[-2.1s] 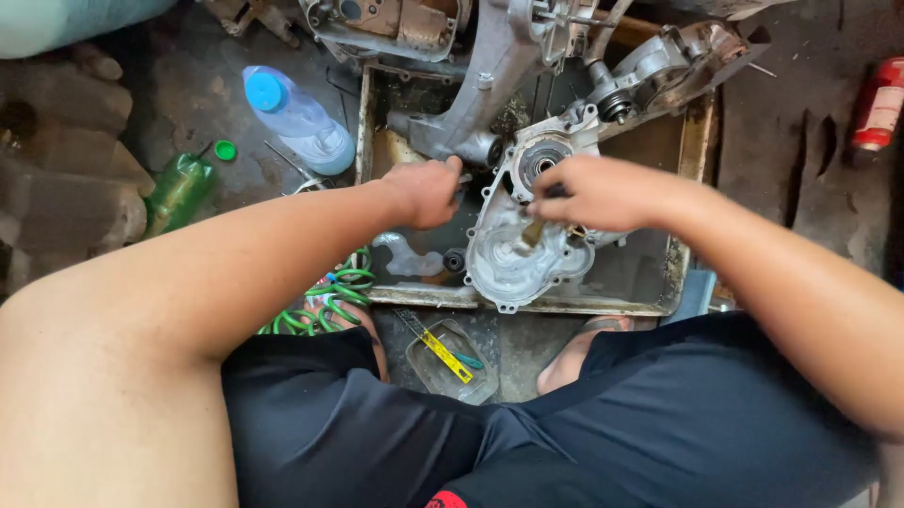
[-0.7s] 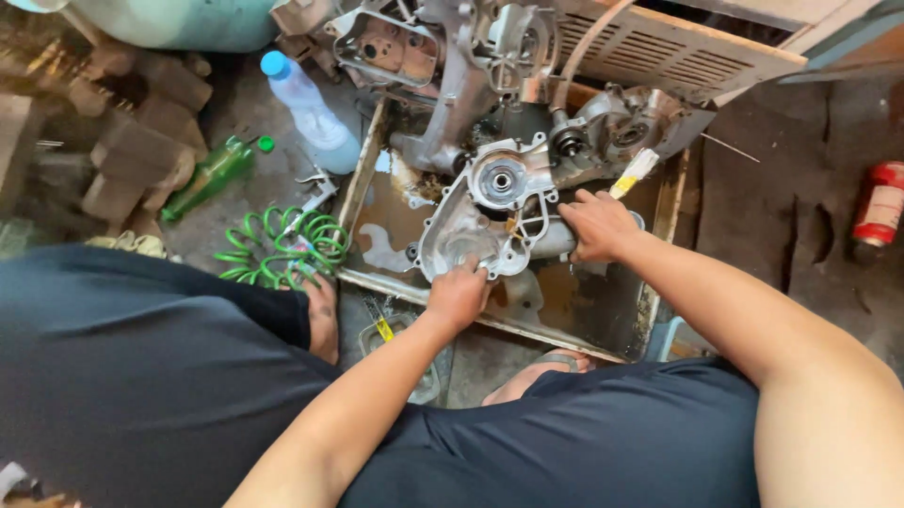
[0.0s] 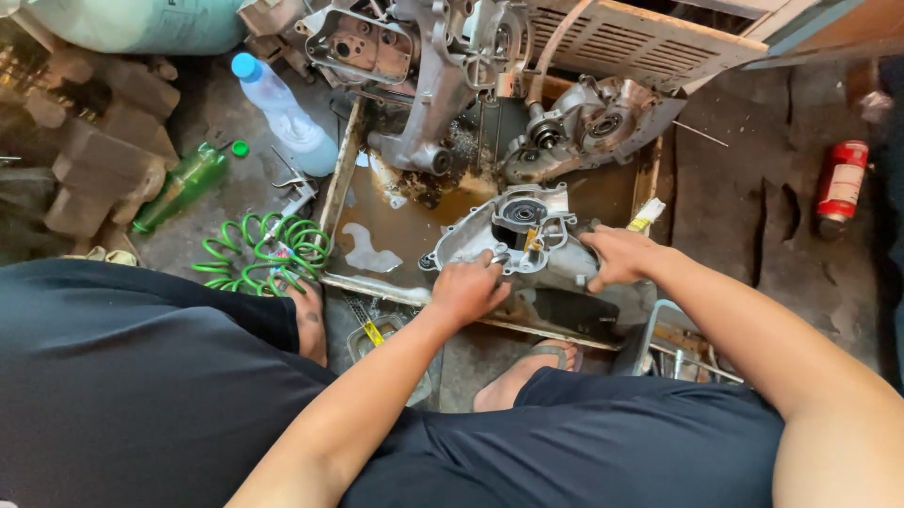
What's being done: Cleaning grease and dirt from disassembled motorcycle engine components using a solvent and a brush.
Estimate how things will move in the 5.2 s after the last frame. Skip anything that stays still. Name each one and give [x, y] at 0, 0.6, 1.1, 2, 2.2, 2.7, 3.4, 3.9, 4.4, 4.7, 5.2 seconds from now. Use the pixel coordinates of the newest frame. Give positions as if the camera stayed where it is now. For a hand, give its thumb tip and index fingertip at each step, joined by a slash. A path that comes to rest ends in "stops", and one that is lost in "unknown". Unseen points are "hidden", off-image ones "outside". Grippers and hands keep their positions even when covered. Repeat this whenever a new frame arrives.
silver engine crankcase with long arm: [523, 243] [530, 248] [532, 231] [529, 220] [526, 217] [524, 230] [554, 218] [508, 185] [497, 180] [495, 177] [489, 179]
yellow-handled brush: [640, 223] [636, 209] [664, 142] [685, 160] [666, 152] hidden hidden hidden [602, 104] [620, 105] [650, 105]
left hand: [505, 287]/[491, 279] [499, 266]/[482, 258] [485, 218]/[468, 220] [453, 220]/[432, 232] [445, 218]/[425, 227] [443, 227]/[419, 237] [472, 221]/[428, 235] [442, 189]/[423, 200] [436, 196]/[428, 197] [379, 184]/[376, 185] [413, 156]/[412, 149]
right hand: [591, 291]/[588, 251] [582, 277]/[579, 240] [574, 230]/[585, 182] [563, 170]/[584, 145] [548, 163]/[574, 142] [576, 179]/[593, 190] [597, 157]/[609, 183] [533, 78]/[552, 101] [542, 48]/[559, 61] [557, 28]/[558, 71] [541, 88]/[560, 81]

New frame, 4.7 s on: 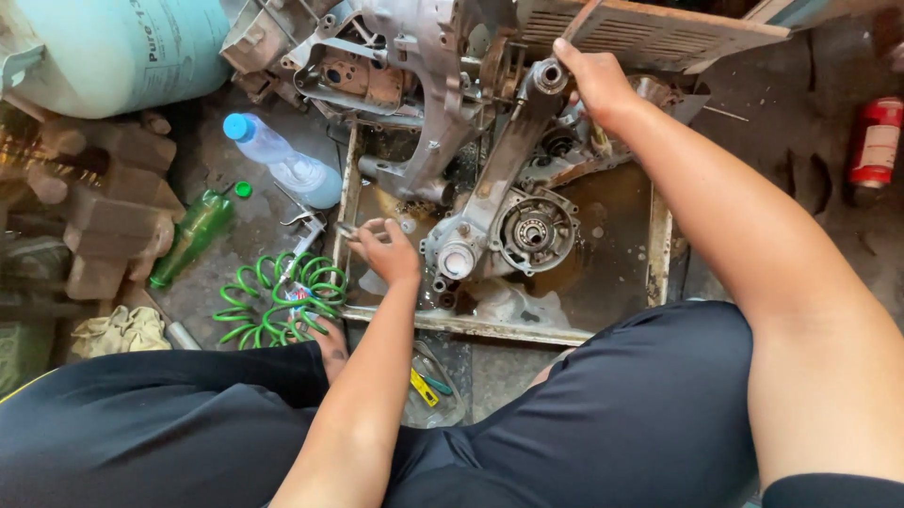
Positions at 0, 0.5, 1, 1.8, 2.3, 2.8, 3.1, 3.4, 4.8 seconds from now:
silver engine crankcase with long arm: [506, 209] [500, 214] [505, 207] [500, 205] [496, 203] [495, 203] [495, 204] [478, 229] [478, 229]
yellow-handled brush: [634, 123] [668, 121] [651, 208] [633, 192] [606, 216] [597, 217] hidden hidden [478, 302]
left hand: [385, 223]/[383, 224] [418, 198]/[416, 191] [496, 203]/[493, 204] [480, 214]/[478, 208] [480, 215]/[477, 208] [481, 215]/[479, 205] [482, 219]/[480, 210] [530, 233]/[532, 235] [373, 288]/[360, 284]
right hand: [558, 45]/[562, 89] [546, 114]/[566, 102] [545, 230]/[546, 201] [557, 219]/[560, 210] [527, 241]/[529, 227] [523, 250]/[525, 239] [536, 222]/[538, 205] [552, 235]/[549, 221] [512, 320]/[524, 309]

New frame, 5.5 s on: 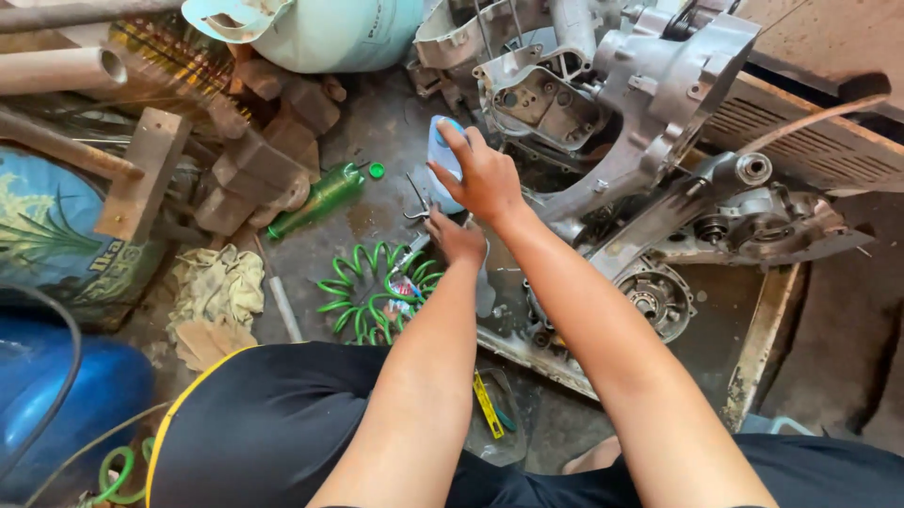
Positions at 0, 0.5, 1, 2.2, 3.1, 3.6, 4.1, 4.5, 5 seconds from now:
crumpled clear plastic bottle of soapy liquid: [446, 167] [708, 219] [704, 276] [730, 264] [740, 285] [753, 317] [805, 379] [833, 414] [745, 418]
blue bottle cap: [446, 131] [701, 162] [898, 350] [897, 285] [874, 253] [863, 237] hidden hidden hidden
left hand: [467, 224]/[437, 205] [765, 237]/[774, 149] [603, 232]/[600, 198] [593, 230]/[601, 227] [804, 297]/[780, 243] [799, 254]/[779, 225] [844, 251]/[789, 250] [857, 335]/[811, 326] [683, 355]/[678, 360]
right hand: [432, 164]/[443, 125] [710, 288]/[705, 283] [818, 318]/[878, 342] [835, 272]/outside [778, 300]/[754, 283] [770, 304]/[790, 294] [800, 351]/[815, 336] [804, 395]/[810, 376] [728, 398]/[732, 388]

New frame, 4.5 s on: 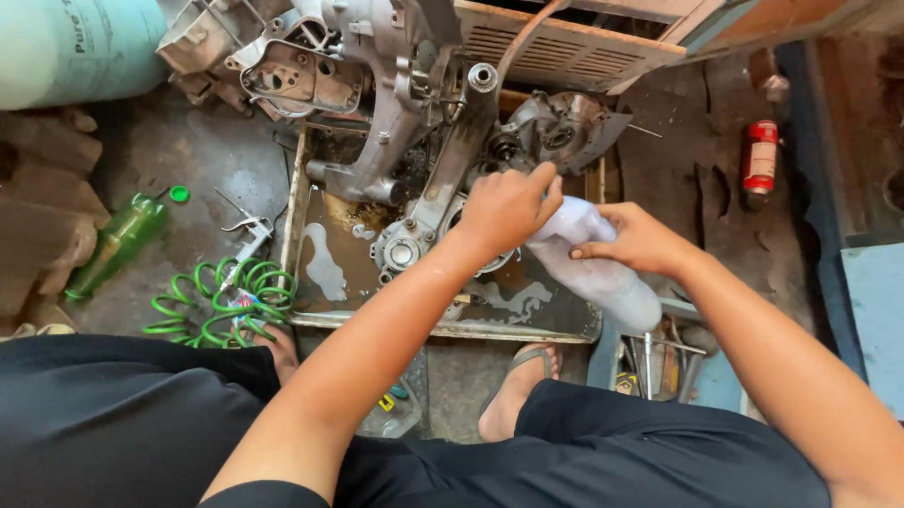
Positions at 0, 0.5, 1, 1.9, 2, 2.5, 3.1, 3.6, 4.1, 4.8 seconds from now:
crumpled clear plastic bottle of soapy liquid: [590, 261] [570, 299] [559, 297] [550, 293] [551, 299] [551, 311] [561, 316] [538, 288] [546, 291] [550, 309]
left hand: [558, 183]/[535, 190] [518, 268]/[520, 275] [539, 273]/[528, 274] [571, 299]/[556, 289] [570, 305]/[555, 297] [574, 327]/[556, 318] [567, 308]/[556, 313] [543, 278]/[533, 297] [556, 282]/[544, 293] [562, 312]/[547, 311]
right hand: [572, 255]/[575, 238] [549, 288]/[555, 278] [538, 290]/[543, 278] [536, 273]/[545, 261] [541, 277]/[546, 263] [541, 318]/[541, 273] [538, 304]/[549, 284] [542, 283]/[543, 259] [546, 330]/[544, 305] [552, 342]/[550, 327]

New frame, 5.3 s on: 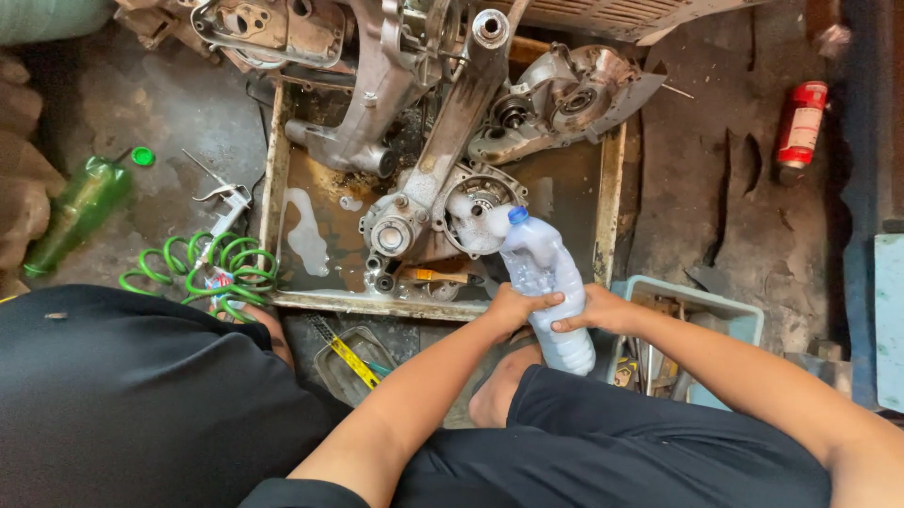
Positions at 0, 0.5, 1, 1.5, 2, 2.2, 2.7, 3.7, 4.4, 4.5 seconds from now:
crumpled clear plastic bottle of soapy liquid: [548, 294] [544, 291] [543, 291] [544, 288] [562, 246] [550, 242] [482, 276] [481, 284] [497, 272] [498, 266]
blue bottle cap: hidden hidden hidden hidden [510, 237] hidden hidden [438, 275] [482, 213] hidden
left hand: [564, 294]/[545, 291] [555, 287]/[535, 289] [561, 285]/[531, 292] [552, 282]/[533, 292] [546, 235]/[545, 219] [486, 171]/[515, 162] [465, 206]/[486, 186] [472, 247]/[452, 216] [507, 195]/[479, 172] [509, 167]/[469, 169]
right hand: [548, 331]/[547, 309] [541, 313]/[541, 289] [541, 309]/[544, 294] [543, 302]/[547, 291] [555, 239]/[564, 217] [548, 235]/[557, 216] [466, 246]/[488, 224] [478, 245]/[499, 229] [498, 241]/[508, 223] [496, 235]/[508, 217]

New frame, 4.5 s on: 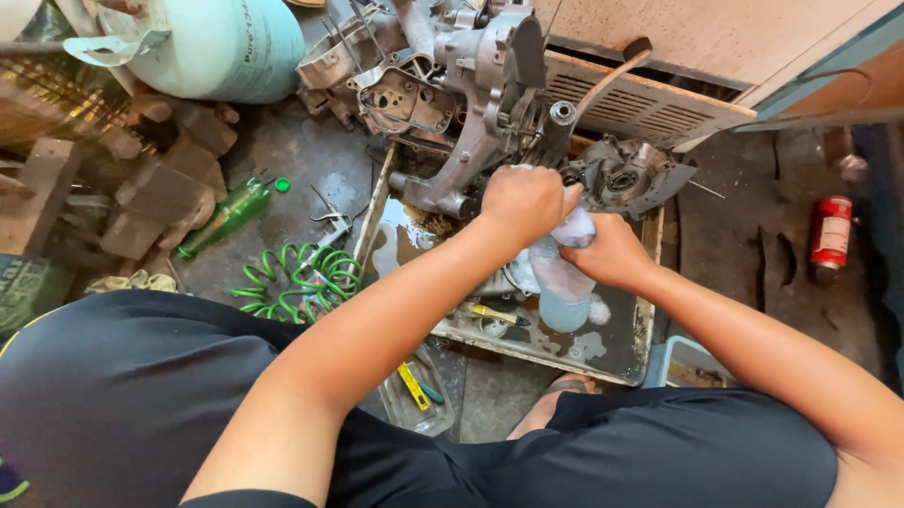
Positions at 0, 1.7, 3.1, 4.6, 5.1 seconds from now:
silver engine crankcase with long arm: [506, 254] [506, 254] [506, 254] [511, 234] [512, 233]
yellow-handled brush: [497, 315] [484, 312] [580, 231] [562, 226] [556, 249]
crumpled clear plastic bottle of soapy liquid: [562, 265] [275, 136] [274, 164] stops
blue bottle cap: hidden [253, 93] [226, 134] stops
left hand: [577, 192]/[545, 195] [268, 104]/[247, 92] [374, 144]/[366, 114] [501, 226]/[494, 223] [500, 225]/[494, 223]
right hand: [559, 250]/[569, 241] [507, 323]/[505, 318] [587, 231]/[590, 232] [569, 235]/[577, 242] [551, 247]/[555, 254]

